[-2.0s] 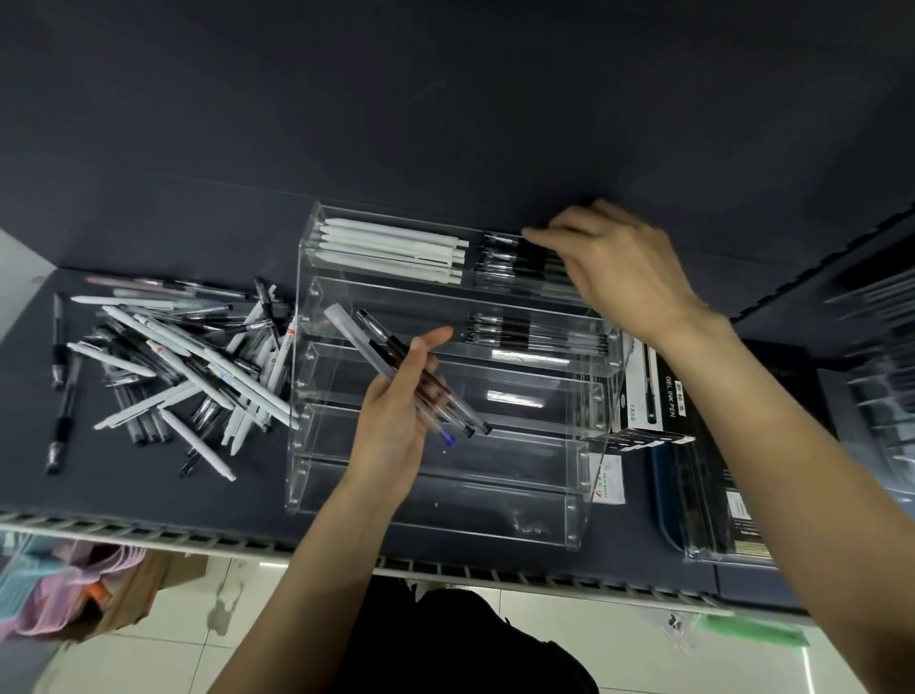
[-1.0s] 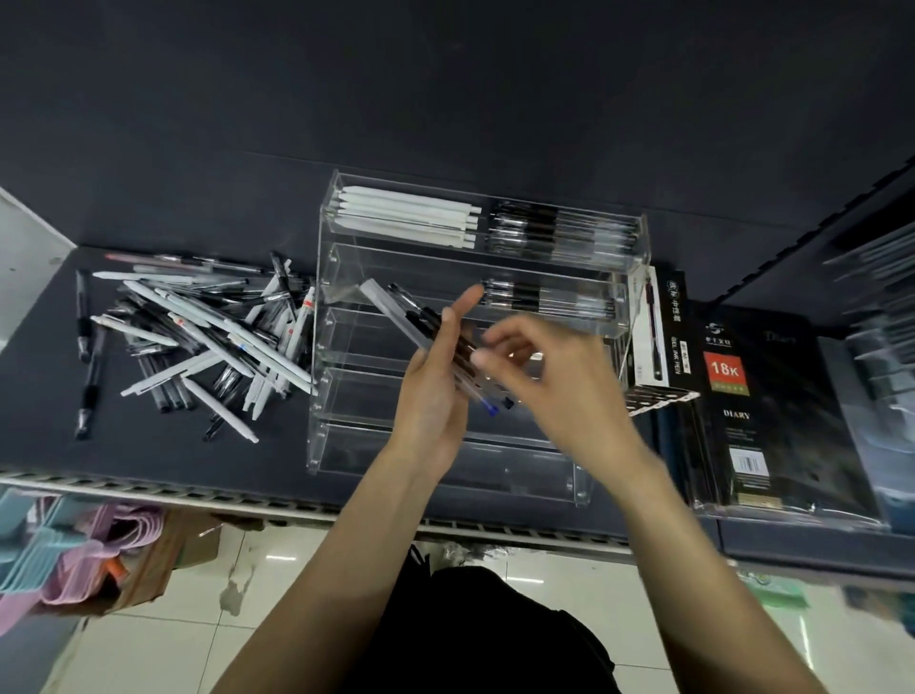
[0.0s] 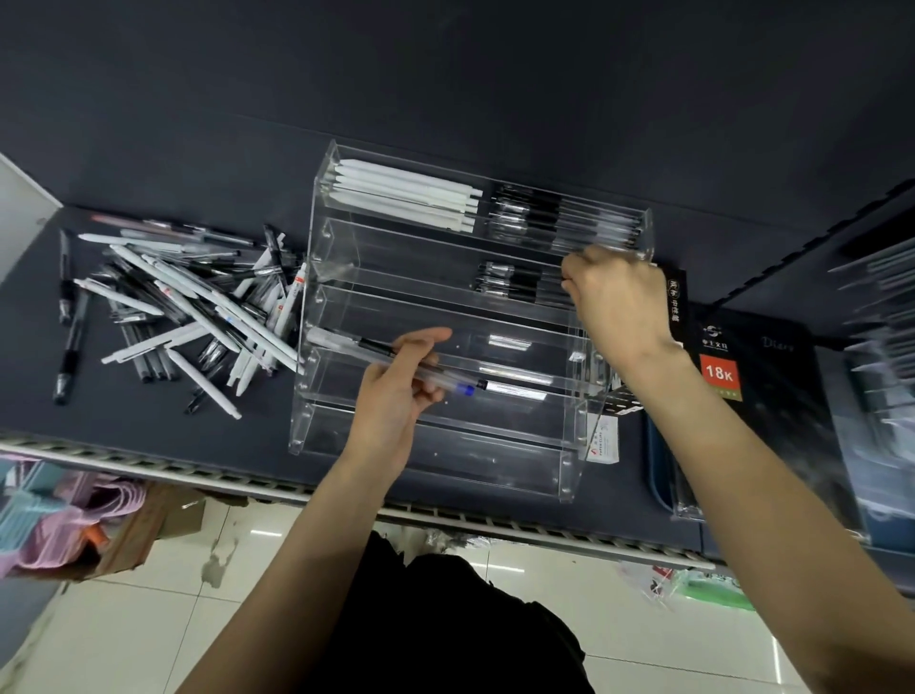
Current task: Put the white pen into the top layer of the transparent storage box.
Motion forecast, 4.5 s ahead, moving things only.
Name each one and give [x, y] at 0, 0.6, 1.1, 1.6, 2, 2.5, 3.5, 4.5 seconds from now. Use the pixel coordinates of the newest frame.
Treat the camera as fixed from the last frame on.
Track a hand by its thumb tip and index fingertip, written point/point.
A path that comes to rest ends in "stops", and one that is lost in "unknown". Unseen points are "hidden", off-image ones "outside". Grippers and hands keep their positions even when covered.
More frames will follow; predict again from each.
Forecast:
translucent pen with blue end: [390, 362] [409, 353] [411, 350] [421, 339] [428, 345] [434, 328] [438, 278] [397, 411]
black gel pen: [407, 359] [428, 350] [431, 348] [438, 334] [548, 277] stops
left hand: [430, 337]/[452, 335] [453, 327]/[464, 328] [455, 325]/[468, 325] [479, 318]/[486, 317] [473, 341]/[461, 318] [450, 326]/[454, 315] [297, 282]/[291, 274] [307, 380]/[304, 365]
right hand: [591, 312]/[586, 299] [566, 292]/[572, 288] [577, 307]/[574, 294] [479, 358]/[478, 346] [578, 288]/[578, 282] [595, 300]/[596, 306] [508, 300]/[503, 285] [442, 400]/[409, 390]

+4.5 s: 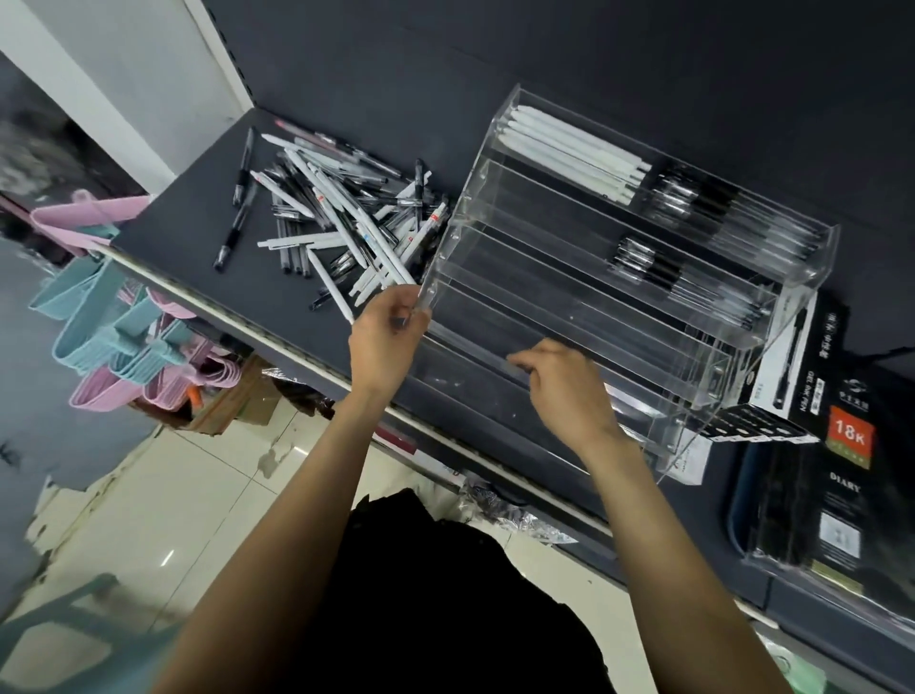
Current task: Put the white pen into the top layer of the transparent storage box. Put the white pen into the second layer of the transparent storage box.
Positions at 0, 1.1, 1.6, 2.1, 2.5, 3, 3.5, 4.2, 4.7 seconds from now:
bunch of white pens: hidden hidden hidden [343, 200] [307, 229] [275, 267] [261, 268] [259, 217] [392, 221]
left hand: [423, 307]/[425, 293] [307, 243]/[308, 222] [320, 249]/[327, 239] [287, 235]/[294, 230] [300, 234]/[320, 225] [277, 251]/[303, 243] [270, 264]/[293, 246] [267, 214]/[285, 195] [407, 228]/[427, 206]
right hand: [540, 365]/[510, 347] [329, 287]/[341, 275] [390, 270]/[397, 255] [344, 223]/[351, 215] [302, 231]/[316, 226] [277, 248]/[291, 245] [251, 214]/[260, 218] [300, 252]/[301, 243] [411, 269]/[418, 257]

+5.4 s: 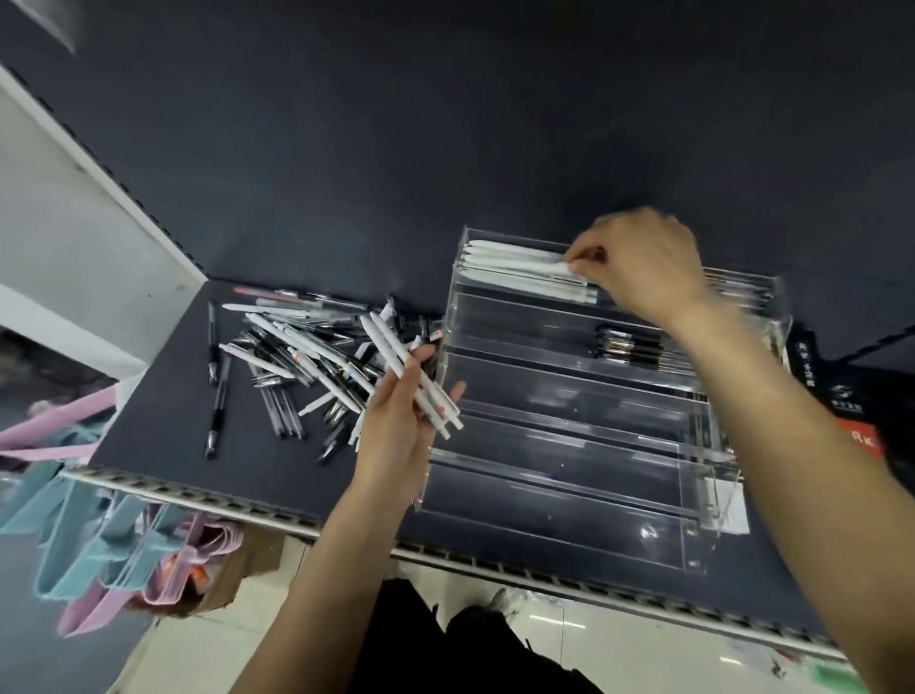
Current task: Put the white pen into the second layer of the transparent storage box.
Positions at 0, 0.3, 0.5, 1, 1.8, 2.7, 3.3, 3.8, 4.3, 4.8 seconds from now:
bunch of white pens: [412, 373] [421, 355] [436, 343] [431, 334] hidden hidden hidden hidden hidden hidden
white pen: hidden hidden [442, 333] [563, 240] [531, 253] stops
white pen: hidden hidden hidden hidden [437, 358] [567, 331] [511, 349] [520, 345] stops
left hand: [415, 362]/[436, 347] [421, 341]/[447, 330] [438, 330]/[465, 317] [453, 325]/[466, 307] [456, 348]/[473, 342] [443, 336]/[428, 313] [437, 351]/[441, 326] [238, 393]/[250, 377] [261, 372]/[273, 348] [289, 391]/[290, 375]
right hand: [568, 255]/[561, 251] [566, 262]/[571, 261] [530, 272]/[535, 275] [593, 257]/[589, 240] [564, 281]/[557, 268] [605, 341]/[606, 322] [556, 331]/[532, 343] [385, 408]/[369, 386] [351, 417]/[395, 392] [373, 411]/[408, 399]

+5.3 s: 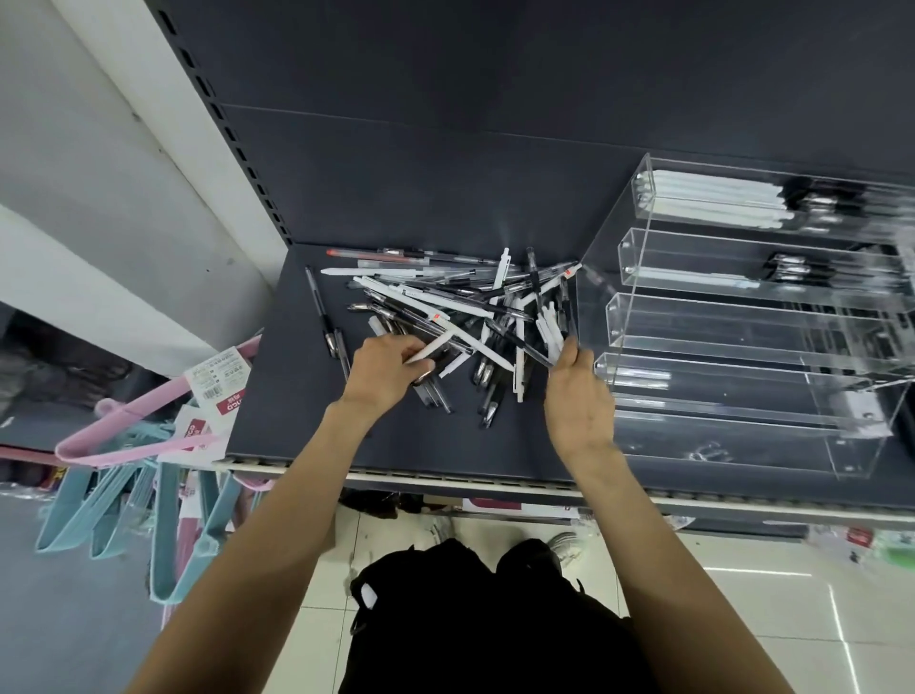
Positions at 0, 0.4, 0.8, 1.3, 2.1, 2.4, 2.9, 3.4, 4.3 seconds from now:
bunch of black and white pens: [552, 338] [542, 336] [526, 369] [498, 361] [471, 385] [462, 382] [462, 398] [414, 401] [467, 416]
left hand: [428, 359]/[425, 358] [423, 388]/[439, 390] [475, 376]/[490, 359] [506, 380]/[510, 357] [481, 361]/[483, 337] [471, 355]/[463, 329] [467, 368]/[459, 336] [400, 369]/[395, 350] [461, 390]/[481, 368]
right hand: [576, 382]/[582, 332] [540, 360]/[527, 356] [526, 377]/[513, 368] [520, 386]/[518, 352] [511, 381]/[517, 392] [503, 377]/[511, 389] [497, 382]/[490, 410] [474, 408]/[489, 394] [454, 343]/[437, 344]

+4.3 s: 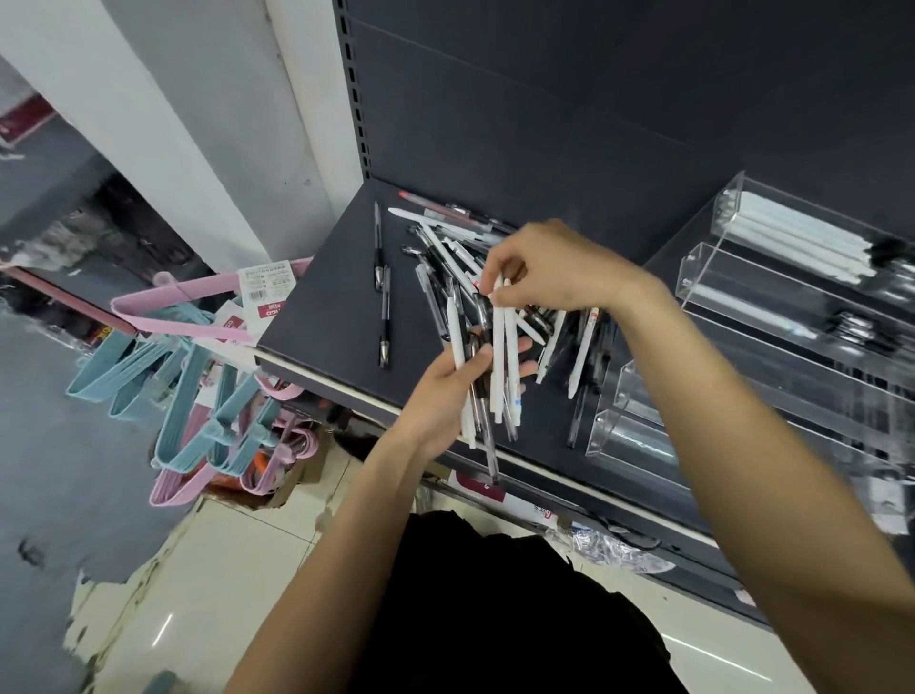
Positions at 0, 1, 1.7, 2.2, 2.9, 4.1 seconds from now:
bunch of black and white pens: [486, 369] [403, 348] [387, 341] [377, 345] [548, 336] [711, 389]
white pen with orange mark: hidden hidden [501, 312] [521, 320] [570, 320] [812, 285]
white pen with blue mark: hidden [409, 326] [399, 322] [382, 328] [562, 329] [733, 385]
left hand: [488, 344]/[513, 330] [410, 327]/[414, 301] [396, 326]/[394, 295] [383, 334]/[373, 307] [572, 346]/[569, 299] [745, 387]/[704, 344]
right hand: [495, 296]/[479, 293] [453, 360]/[474, 364] [447, 387]/[494, 350] [569, 367]/[569, 349] [615, 380]/[615, 373] [853, 295]/[844, 288]

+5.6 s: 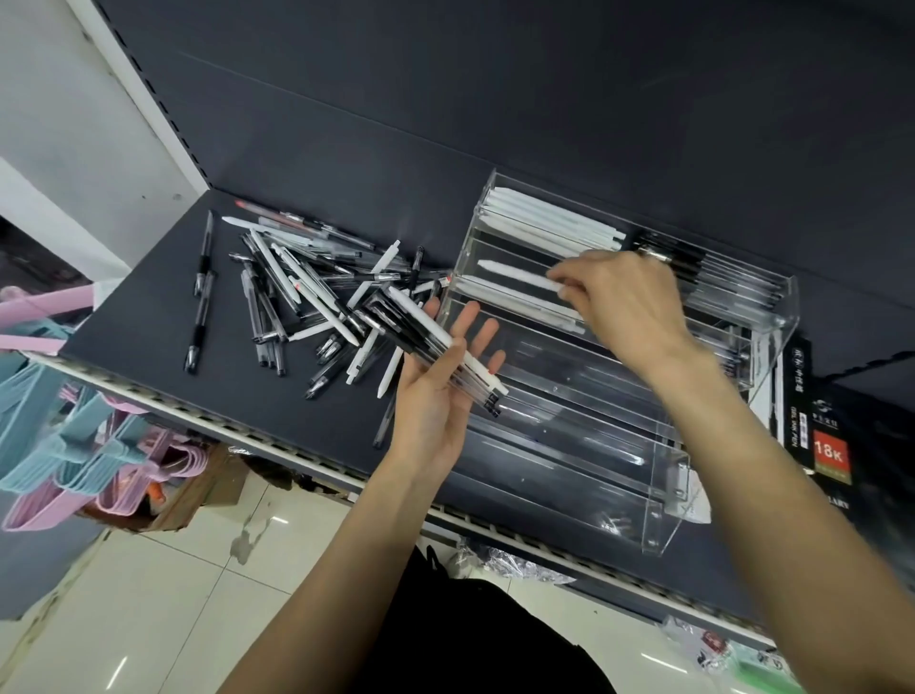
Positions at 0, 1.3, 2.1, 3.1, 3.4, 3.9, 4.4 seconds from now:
bunch of black and white pens: [436, 348] [441, 341] [430, 351] [534, 393] [546, 383] [546, 383] [561, 379]
white pen with orange mark: [448, 341] [537, 272] [530, 276] stops
black gel pen: hidden hidden hidden [551, 375] [715, 335] [675, 329] [675, 328]
left hand: [463, 341]/[445, 299] [466, 325]/[471, 290] [434, 324]/[466, 310] [563, 380]/[583, 367] [565, 374]/[573, 361] [562, 377]/[553, 356] [579, 373]/[569, 352]
right hand: [561, 280]/[553, 270] [569, 297]/[567, 280] [574, 280]/[554, 275] [574, 408]/[571, 395] [752, 365]/[749, 353] [707, 343]/[694, 335] [709, 339]/[710, 344]

